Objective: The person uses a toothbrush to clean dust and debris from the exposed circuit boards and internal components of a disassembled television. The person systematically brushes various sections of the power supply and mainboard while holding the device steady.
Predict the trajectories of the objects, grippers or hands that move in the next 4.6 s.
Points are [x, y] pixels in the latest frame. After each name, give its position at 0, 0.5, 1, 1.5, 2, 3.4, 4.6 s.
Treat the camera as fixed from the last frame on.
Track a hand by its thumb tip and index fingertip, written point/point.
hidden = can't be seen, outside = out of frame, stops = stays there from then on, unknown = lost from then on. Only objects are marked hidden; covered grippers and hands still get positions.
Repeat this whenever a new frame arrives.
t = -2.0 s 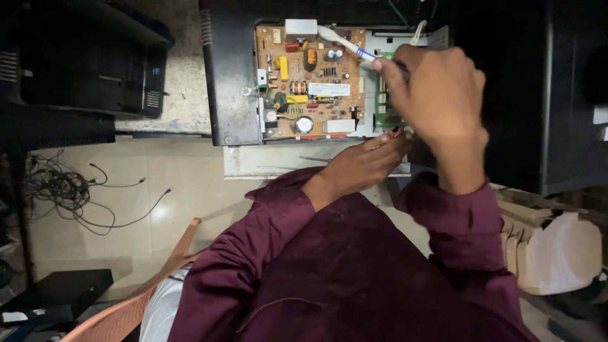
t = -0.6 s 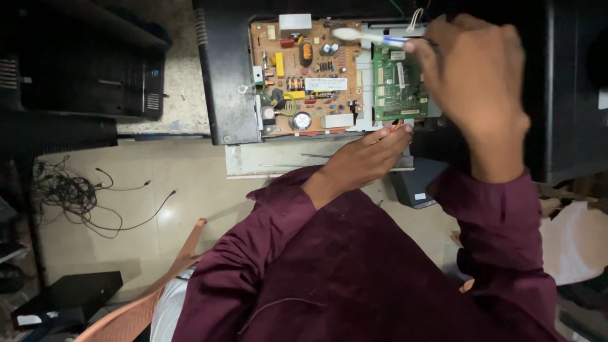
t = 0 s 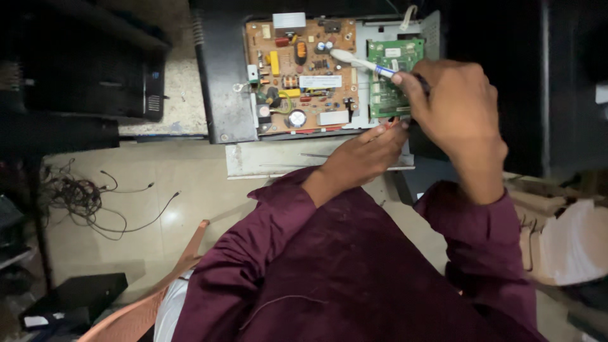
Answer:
white and blue toothbrush: [377, 68] [380, 106] [377, 136] [375, 124] [375, 151] [372, 105] hidden
left hand: [389, 155]/[402, 136] [382, 163]/[399, 146] [378, 165]/[395, 146] [383, 162]/[402, 139] [385, 158]/[402, 141] [378, 166]/[397, 151] [395, 178]/[403, 158]
right hand: [399, 79]/[416, 85] [396, 126]/[409, 132] [385, 153]/[390, 149] [379, 142]/[385, 142] [377, 166]/[387, 169] [380, 129]/[394, 137] [387, 201]/[388, 195]

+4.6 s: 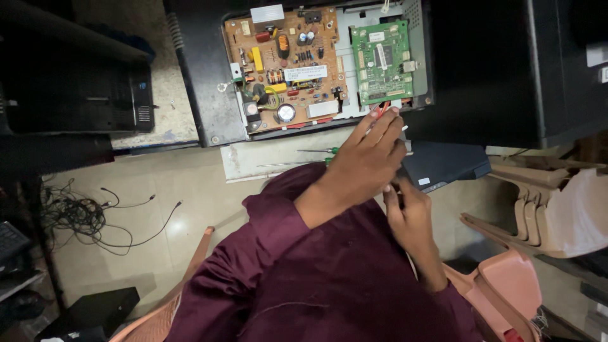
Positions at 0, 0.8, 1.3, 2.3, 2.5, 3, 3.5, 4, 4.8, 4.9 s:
white and blue toothbrush: hidden hidden [343, 143] [337, 155] [336, 153] [325, 162] [334, 155] [330, 154] [324, 153] [319, 154]
left hand: [394, 164]/[399, 144] [424, 187]/[404, 140] [423, 185]/[404, 141] [425, 191]/[401, 139] [426, 193]/[401, 139] [425, 193]/[401, 138] [431, 193]/[404, 137] [433, 189]/[407, 132] [421, 182]/[400, 126] [423, 183]/[401, 127]
right hand: [387, 189]/[388, 183] [357, 177]/[364, 154] [351, 181]/[358, 155] [343, 176]/[341, 158] [334, 177]/[333, 157] [334, 180]/[345, 153] [345, 183]/[357, 156] [363, 177]/[373, 151] [345, 184]/[347, 162] [365, 182]/[368, 162]

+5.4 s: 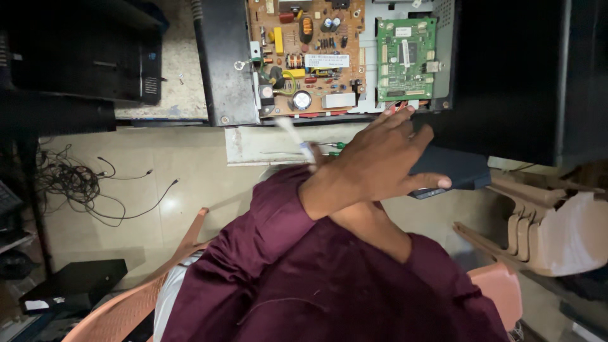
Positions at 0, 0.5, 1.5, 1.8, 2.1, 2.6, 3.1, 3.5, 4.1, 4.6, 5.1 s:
white and blue toothbrush: [306, 150] [394, 190] [340, 151] [324, 134] [353, 147] [369, 142] [398, 175] [394, 190] hidden hidden [403, 168]
left hand: [445, 185]/[421, 133] [407, 157]/[412, 136] [392, 148]/[411, 131] [395, 146]/[411, 124] [392, 169]/[411, 140] [294, 153]/[293, 146] [280, 163]/[279, 154] [272, 165]/[272, 162] [269, 167]/[272, 165] stops
right hand: [315, 182]/[318, 155] [402, 200]/[400, 191] [358, 175]/[352, 147] [356, 167]/[342, 132] [377, 167]/[367, 144] [386, 164]/[379, 140] [401, 185]/[399, 184] [396, 185]/[385, 189] [391, 200]/[392, 203] [394, 190]/[391, 195] [409, 171]/[395, 178]

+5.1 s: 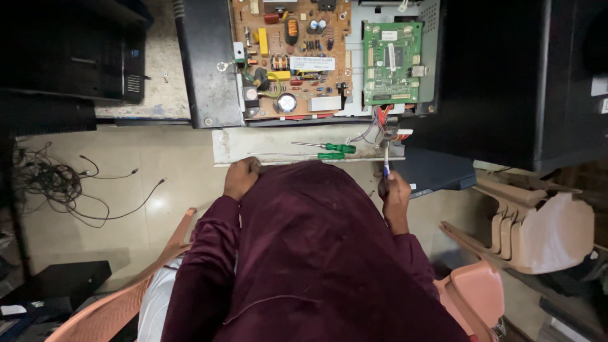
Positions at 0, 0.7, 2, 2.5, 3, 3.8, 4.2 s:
right hand: [392, 171]/[379, 178] [383, 169]/[385, 169] [389, 163]/[388, 169] [389, 143]/[396, 148] [380, 156]/[383, 156] [394, 151]/[397, 152] [392, 160]/[390, 164]

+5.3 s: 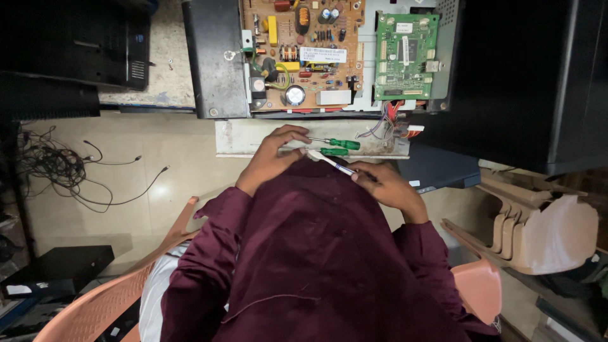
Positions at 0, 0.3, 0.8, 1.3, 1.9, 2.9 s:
white and blue toothbrush: [339, 167] [338, 169] [363, 173] [356, 173] [412, 137] [309, 4]
left hand: [304, 152]/[307, 142] [303, 155]/[302, 152] [204, 144]/[196, 133] [269, 157]/[269, 143] [266, 160]/[275, 142] [266, 85]/[262, 78]
right hand: [354, 178]/[348, 169] [352, 179]/[347, 170] [375, 184]/[367, 172] [370, 183]/[362, 172] [423, 163]/[418, 147] outside

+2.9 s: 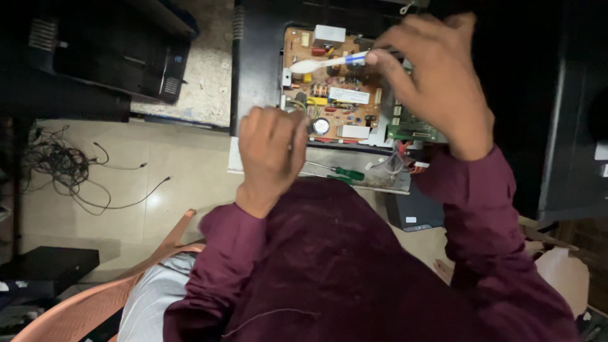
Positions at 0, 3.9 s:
left hand: [301, 120]/[300, 115] outside

